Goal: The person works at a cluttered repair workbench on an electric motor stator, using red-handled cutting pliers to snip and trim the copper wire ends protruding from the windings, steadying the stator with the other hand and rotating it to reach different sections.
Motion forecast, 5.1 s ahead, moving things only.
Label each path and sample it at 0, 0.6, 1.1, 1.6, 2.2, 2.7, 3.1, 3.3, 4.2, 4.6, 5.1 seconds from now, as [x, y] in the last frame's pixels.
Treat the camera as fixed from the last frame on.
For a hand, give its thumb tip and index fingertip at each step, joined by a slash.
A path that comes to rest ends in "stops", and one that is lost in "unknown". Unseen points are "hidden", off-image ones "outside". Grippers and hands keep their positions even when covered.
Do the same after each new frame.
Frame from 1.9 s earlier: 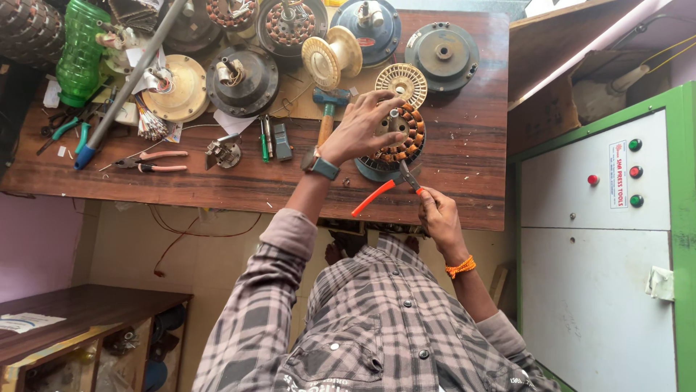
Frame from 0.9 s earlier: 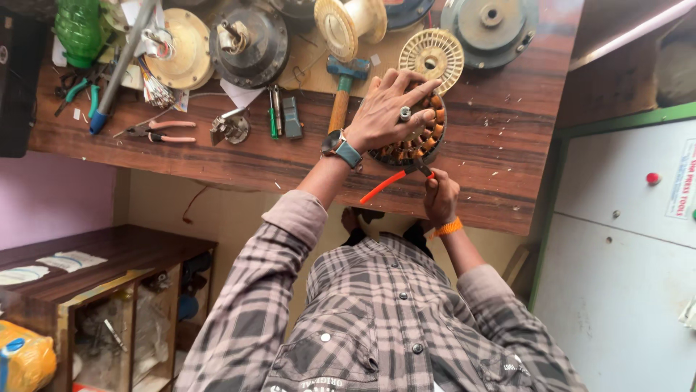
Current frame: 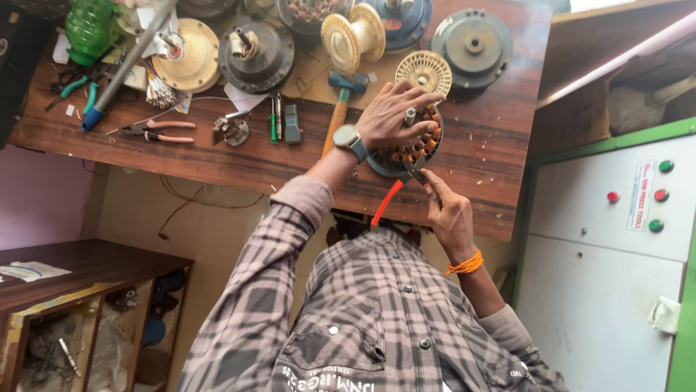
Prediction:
red-handled cutting pliers: [410, 179] [418, 186] [396, 181] [402, 179] [405, 182] [449, 182] [447, 179] [422, 186] [400, 183] [403, 174] [407, 184]
left hand: [437, 122]/[442, 93] [400, 223]/[396, 230] [360, 191]/[362, 193] [363, 181]/[363, 170] [416, 115]/[402, 69] [413, 179]/[410, 167] [423, 188]/[419, 218] [389, 180]/[385, 163] [422, 123]/[430, 94] [425, 115]/[430, 93] [442, 132]/[448, 84]
right hand: [430, 186]/[428, 167] [424, 200]/[425, 175] [394, 192]/[378, 197] [388, 195]/[387, 204] [402, 196]/[400, 183] [442, 186]/[424, 184] [455, 192]/[457, 173] [440, 199]/[437, 183] [424, 181]/[418, 183] [421, 182]/[424, 172] [430, 192]/[430, 174]

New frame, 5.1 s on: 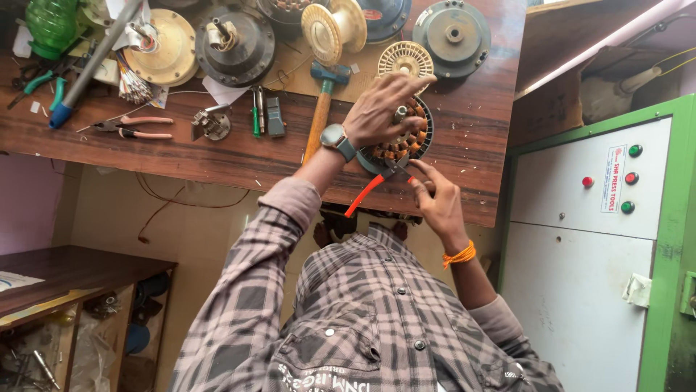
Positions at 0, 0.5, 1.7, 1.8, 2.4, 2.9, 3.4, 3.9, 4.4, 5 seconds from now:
red-handled cutting pliers: [391, 174] [396, 178] [389, 188] [389, 188] [403, 191] [412, 183] [441, 190] [405, 181] [402, 176] [394, 183]
left hand: [425, 121]/[429, 73] [368, 216]/[363, 226] [422, 127]/[418, 70] [423, 127]/[419, 72] [426, 126]/[422, 74] [424, 113]/[414, 53] [435, 197]/[442, 212] [390, 158]/[379, 119] [415, 126]/[418, 88] [424, 127]/[428, 77]
right hand: [415, 181]/[413, 163] [422, 191]/[411, 178] [381, 204]/[373, 204] [383, 206]/[374, 207] [394, 216]/[382, 211] [405, 202]/[403, 189] [452, 192]/[452, 175] [421, 189]/[415, 178] [422, 182]/[412, 173] [408, 185]/[405, 189]

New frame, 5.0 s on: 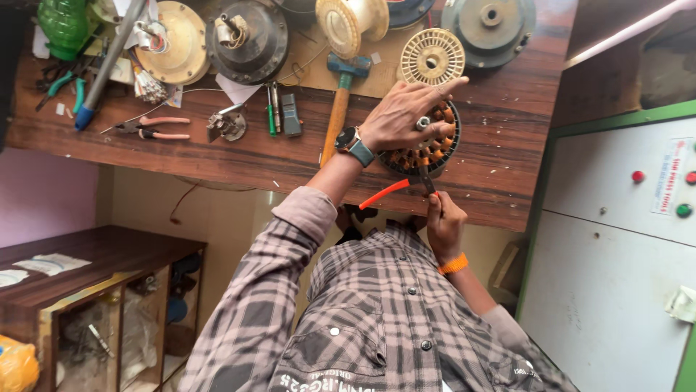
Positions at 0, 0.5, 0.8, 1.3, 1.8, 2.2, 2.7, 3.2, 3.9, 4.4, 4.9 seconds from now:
red-handled cutting pliers: [416, 183] [421, 182] [418, 176] [418, 170] [416, 174] [417, 187] [453, 191] [463, 216] [475, 187] [404, 195] [397, 181]
copper-wound motor stator in a black ring: [420, 137] [417, 130] [414, 129] [414, 117] [414, 117] [417, 121] [406, 132] stops
left hand: [451, 130]/[458, 74] [445, 117]/[456, 98] [444, 122]/[454, 105] [388, 173]/[375, 177] [400, 216]/[381, 214] [384, 214]/[382, 199] [398, 173]/[405, 149] [395, 164]/[400, 146] [428, 208]/[442, 221] [367, 192]/[363, 191] [350, 194]/[350, 187]
right hand: [432, 187]/[429, 189] [432, 187]/[437, 173] [438, 188]/[440, 166] [433, 188]/[431, 161] [417, 182]/[392, 189] [400, 196]/[404, 202] [447, 197]/[439, 195] [457, 221]/[444, 226] [487, 202]/[469, 182] [419, 210]/[416, 192] [411, 197]/[406, 181]

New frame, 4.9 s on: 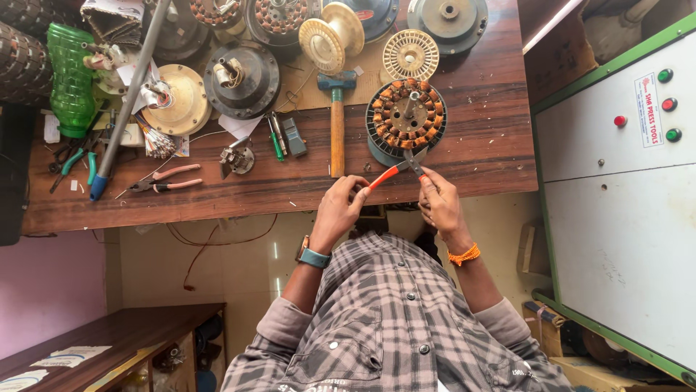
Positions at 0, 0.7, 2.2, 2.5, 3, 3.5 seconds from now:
red-handled cutting pliers: [407, 168] [406, 177] [470, 158] [438, 167] [420, 172] [418, 173]
left hand: [368, 190]/[365, 185] [381, 198]/[374, 205] [453, 165]/[455, 200] [410, 178]/[398, 170] [417, 113]/[411, 66] [439, 110]/[430, 81]
right hand: [424, 180]/[414, 169] [413, 175]/[392, 191] [481, 161]/[473, 147] [455, 176]/[449, 164] [440, 179]/[434, 170] [440, 177]/[432, 169]

